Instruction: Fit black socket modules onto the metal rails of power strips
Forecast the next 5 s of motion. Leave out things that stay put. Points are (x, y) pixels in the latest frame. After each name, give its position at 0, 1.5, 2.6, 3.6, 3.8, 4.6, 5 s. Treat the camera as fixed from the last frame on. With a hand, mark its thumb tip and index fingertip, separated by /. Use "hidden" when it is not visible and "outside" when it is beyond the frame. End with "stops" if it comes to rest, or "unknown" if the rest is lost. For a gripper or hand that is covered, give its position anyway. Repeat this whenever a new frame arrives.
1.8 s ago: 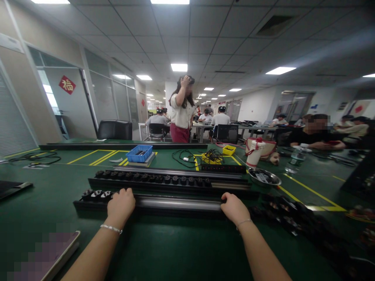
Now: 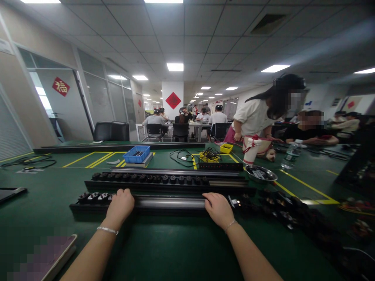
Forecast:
black socket module: hidden (144, 201) (152, 201) (155, 201) (158, 201) (159, 200) (161, 200)
left hand: (130, 196)/(128, 196) (147, 207)/(140, 190) (153, 214)/(148, 191) (158, 214)/(153, 191) (159, 214)/(155, 192) (161, 214)/(157, 192) (161, 219)/(158, 195)

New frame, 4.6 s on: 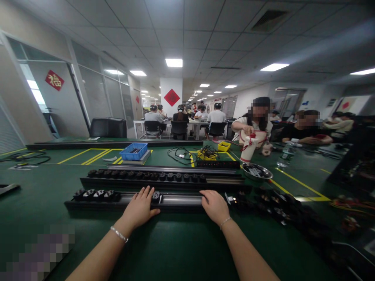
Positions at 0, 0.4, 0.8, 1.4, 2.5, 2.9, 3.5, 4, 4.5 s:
black socket module: (156, 197) (158, 197) (162, 197) (165, 197) (170, 197) (171, 198) (175, 197) (177, 198) (180, 198)
left hand: (158, 210)/(154, 189) (157, 215)/(155, 192) (159, 215)/(158, 192) (163, 213)/(163, 192) (166, 212)/(168, 194) (168, 213)/(169, 196) (168, 214)/(171, 196) (171, 216)/(172, 196) (171, 217)/(175, 197)

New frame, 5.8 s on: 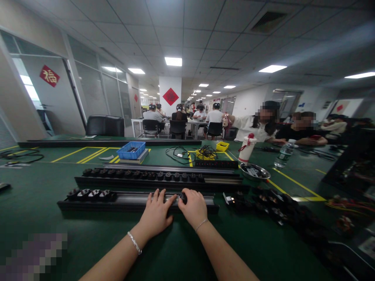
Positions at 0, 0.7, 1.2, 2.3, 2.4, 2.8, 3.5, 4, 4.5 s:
black socket module: (183, 197) (184, 197) (187, 196) (187, 196) (188, 196) (190, 196) (194, 196) (198, 195) (201, 195)
right hand: (181, 199)/(182, 195) (182, 198)/(183, 195) (184, 198)/(185, 195) (185, 198)/(186, 195) (186, 198)/(186, 195) (187, 198)/(189, 195) (191, 197)/(198, 188) (195, 198)/(199, 193) (199, 198)/(203, 193)

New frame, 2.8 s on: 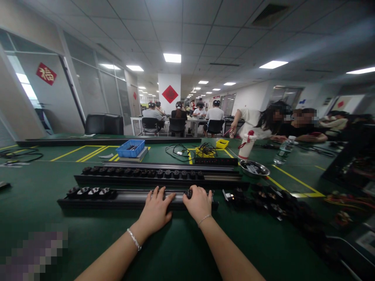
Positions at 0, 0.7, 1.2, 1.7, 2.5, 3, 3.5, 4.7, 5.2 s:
black socket module: (190, 193) (193, 193) (198, 192) (201, 192) (207, 192) (210, 192) (212, 192) (218, 191) (224, 190)
right hand: (186, 195)/(189, 193) (190, 194)/(197, 185) (195, 195)/(199, 190) (198, 195)/(202, 190) (205, 195)/(206, 187) (209, 195)/(208, 188) (208, 195)/(211, 187) (216, 194)/(215, 189) (226, 193)/(222, 185)

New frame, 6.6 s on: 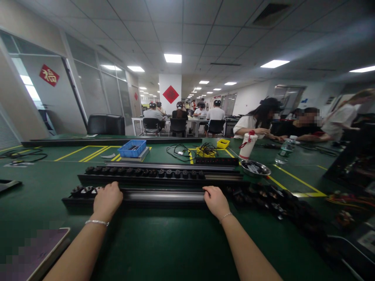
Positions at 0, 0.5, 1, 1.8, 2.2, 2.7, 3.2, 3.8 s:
black socket module: hidden (119, 191) (126, 190) (128, 191) (133, 191) (134, 191) (138, 193) (141, 193)
left hand: (117, 192)/(117, 188) (117, 191)/(118, 185) (127, 192)/(126, 186) (129, 192)/(127, 188) (137, 193)/(134, 189) (140, 195)/(131, 184) (142, 204)/(136, 185) (143, 206)/(139, 184)

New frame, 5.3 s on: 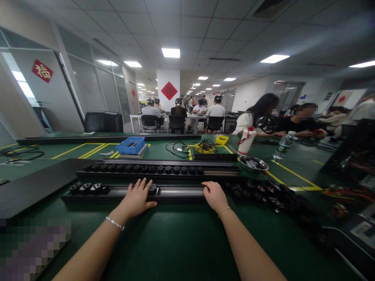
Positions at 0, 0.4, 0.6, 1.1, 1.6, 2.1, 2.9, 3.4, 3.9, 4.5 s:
black socket module: (153, 190) (156, 190) (156, 190) (161, 189) (166, 190) (172, 190) (175, 190) (181, 190) (182, 191) (185, 190)
left hand: (155, 203)/(151, 181) (159, 201)/(155, 181) (159, 201)/(155, 181) (166, 200)/(159, 184) (167, 200)/(163, 187) (171, 204)/(170, 190) (170, 206)/(172, 191) (169, 210)/(175, 191) stops
right hand: (206, 188)/(200, 184) (206, 188)/(200, 185) (206, 187)/(200, 185) (206, 188)/(200, 184) (206, 188)/(201, 185) (206, 188)/(200, 184) (206, 188)/(200, 184) (206, 188)/(200, 184) (191, 190)/(191, 184) (183, 190)/(184, 186)

